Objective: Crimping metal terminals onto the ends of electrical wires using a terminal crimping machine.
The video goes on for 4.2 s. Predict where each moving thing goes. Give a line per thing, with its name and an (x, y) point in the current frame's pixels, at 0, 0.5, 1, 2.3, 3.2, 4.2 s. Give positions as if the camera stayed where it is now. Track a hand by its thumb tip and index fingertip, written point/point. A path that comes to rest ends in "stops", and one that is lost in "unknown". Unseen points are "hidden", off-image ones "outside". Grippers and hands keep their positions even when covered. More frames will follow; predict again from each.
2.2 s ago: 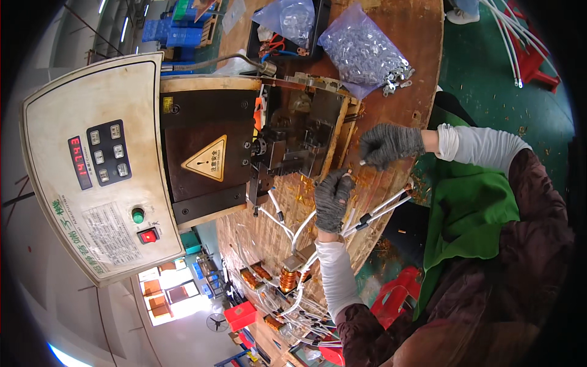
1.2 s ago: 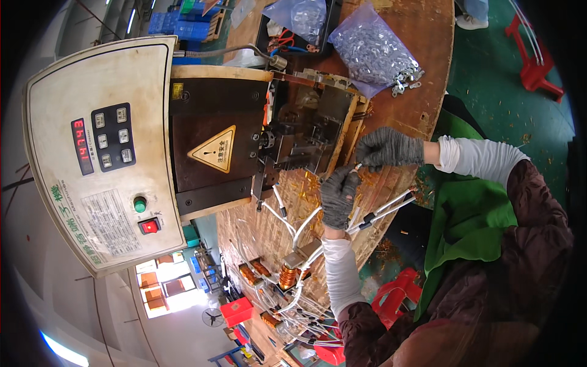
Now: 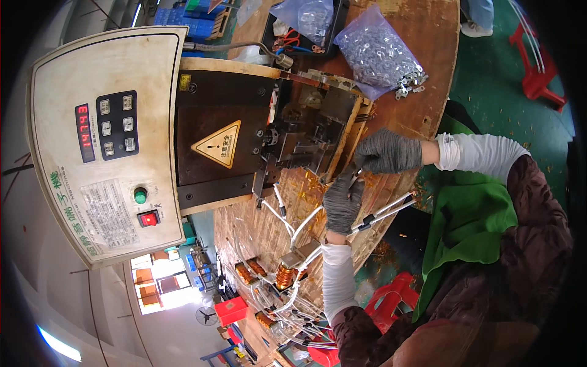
silver metal ring terminal: (359, 172) (354, 158) (343, 153) (340, 150) (332, 149) (317, 148)
left hand: (356, 181)/(352, 166) (336, 190)/(332, 177) (326, 193)/(321, 182) (299, 273)/(284, 270) (324, 193)/(312, 183) (304, 185)/(303, 171)
right hand: (365, 166)/(361, 165) (357, 158)/(351, 157) (348, 151)/(345, 152) (343, 149)/(340, 147) (333, 147)/(330, 148) (320, 143)/(316, 141)

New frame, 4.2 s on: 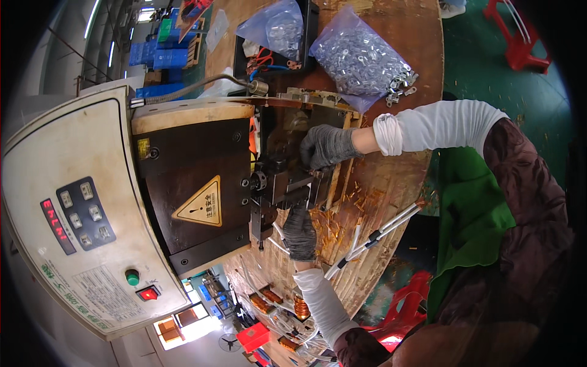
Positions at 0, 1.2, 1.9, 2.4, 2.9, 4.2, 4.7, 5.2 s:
copper coil transformer with white wire leads: (304, 298) (301, 301) (294, 310) (298, 305) (303, 295) stops
left hand: (304, 213)/(301, 200) (303, 214)/(302, 202) (288, 258)/(290, 253) (237, 231)/(230, 225) (353, 237)/(348, 227) (360, 231)/(359, 226) (370, 218)/(372, 211) (364, 216)/(367, 209)
right hand: (314, 168)/(309, 167) (314, 168)/(310, 168) (328, 168)/(328, 168) (390, 174)/(393, 173) (391, 205)/(388, 202) (396, 209)/(395, 199) (406, 182)/(403, 175) (396, 175)/(389, 166)

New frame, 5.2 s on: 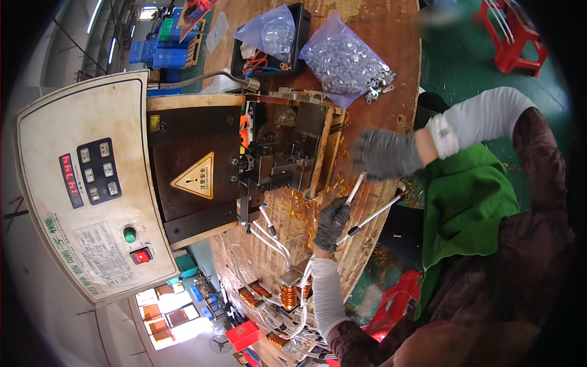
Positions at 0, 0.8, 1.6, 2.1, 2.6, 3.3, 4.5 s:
left hand: (347, 206)/(350, 201) (349, 206)/(352, 201) (354, 210)/(356, 203) (358, 214)/(360, 208) (352, 208)/(352, 203) (349, 184)/(345, 170) (340, 172)/(341, 169)
right hand: (376, 166)/(368, 158) (370, 159)/(373, 150) (390, 159)/(391, 146) (389, 187)/(393, 175) (397, 96)/(387, 87) (375, 104)/(371, 98) (348, 154)/(345, 150)

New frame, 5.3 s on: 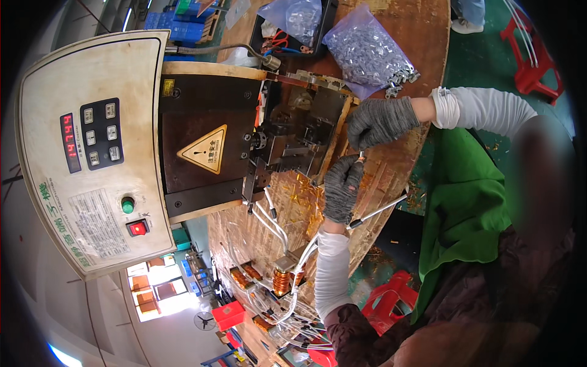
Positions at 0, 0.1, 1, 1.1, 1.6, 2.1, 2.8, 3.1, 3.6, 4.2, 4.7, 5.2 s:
right hand: (362, 148)/(358, 146) (363, 149)/(360, 147) (370, 154)/(368, 152) (371, 153)/(370, 151) (373, 153)/(372, 152) (378, 147)/(369, 148) (368, 153)/(367, 152) (369, 150)/(362, 147) (370, 153)/(365, 148) (374, 150)/(371, 146) (375, 154)/(367, 149) (371, 153)/(361, 151)

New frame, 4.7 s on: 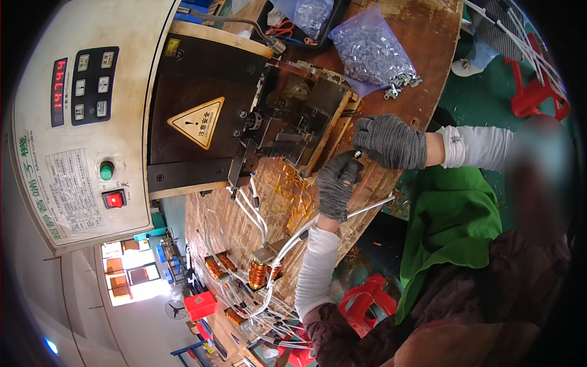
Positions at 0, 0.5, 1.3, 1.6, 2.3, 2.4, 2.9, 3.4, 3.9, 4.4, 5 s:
silver metal ring terminal: (358, 154) (356, 155) (374, 130) (375, 130) (377, 129) (377, 129) hidden hidden hidden hidden hidden
silver metal ring terminal: hidden hidden hidden hidden (389, 93) (388, 94) (370, 126) (365, 149) (365, 155) stops
right hand: (369, 151)/(362, 144) (365, 150)/(356, 145) (377, 129)/(374, 125) (375, 137)/(367, 129) (400, 128)/(399, 121) (391, 127)/(388, 119) (379, 124)/(373, 119) (369, 147)/(365, 144) (367, 147)/(361, 146) (369, 151)/(361, 151) (371, 151)/(366, 151)

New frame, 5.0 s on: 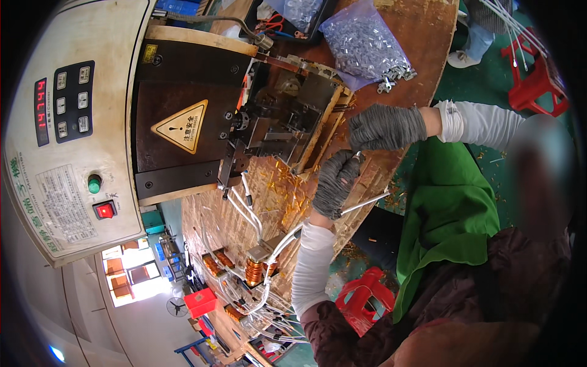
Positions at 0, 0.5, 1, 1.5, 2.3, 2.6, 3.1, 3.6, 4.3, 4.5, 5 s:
silver metal ring terminal: (357, 154) (356, 154) (354, 150) (355, 152) (349, 150) (349, 149) (369, 138) (370, 134) (348, 147) (344, 151) (323, 147)
left hand: (356, 162)/(356, 161) (354, 161)/(358, 158) (349, 158)/(354, 154) (350, 159)/(355, 155) (341, 156)/(348, 151) (333, 178)/(328, 157) (255, 274)/(231, 262) (267, 268)/(251, 264) (265, 273)/(244, 268) (262, 258)/(247, 251) (312, 181)/(311, 169)
right hand: (363, 149)/(357, 148) (368, 149)/(363, 148) (360, 147)/(354, 143) (361, 150)/(356, 147) (354, 145)/(350, 142) (355, 143)/(353, 138) (374, 132)/(371, 128) (374, 128)/(373, 125) (349, 144)/(351, 142) (346, 146)/(348, 144) (326, 141)/(326, 141)

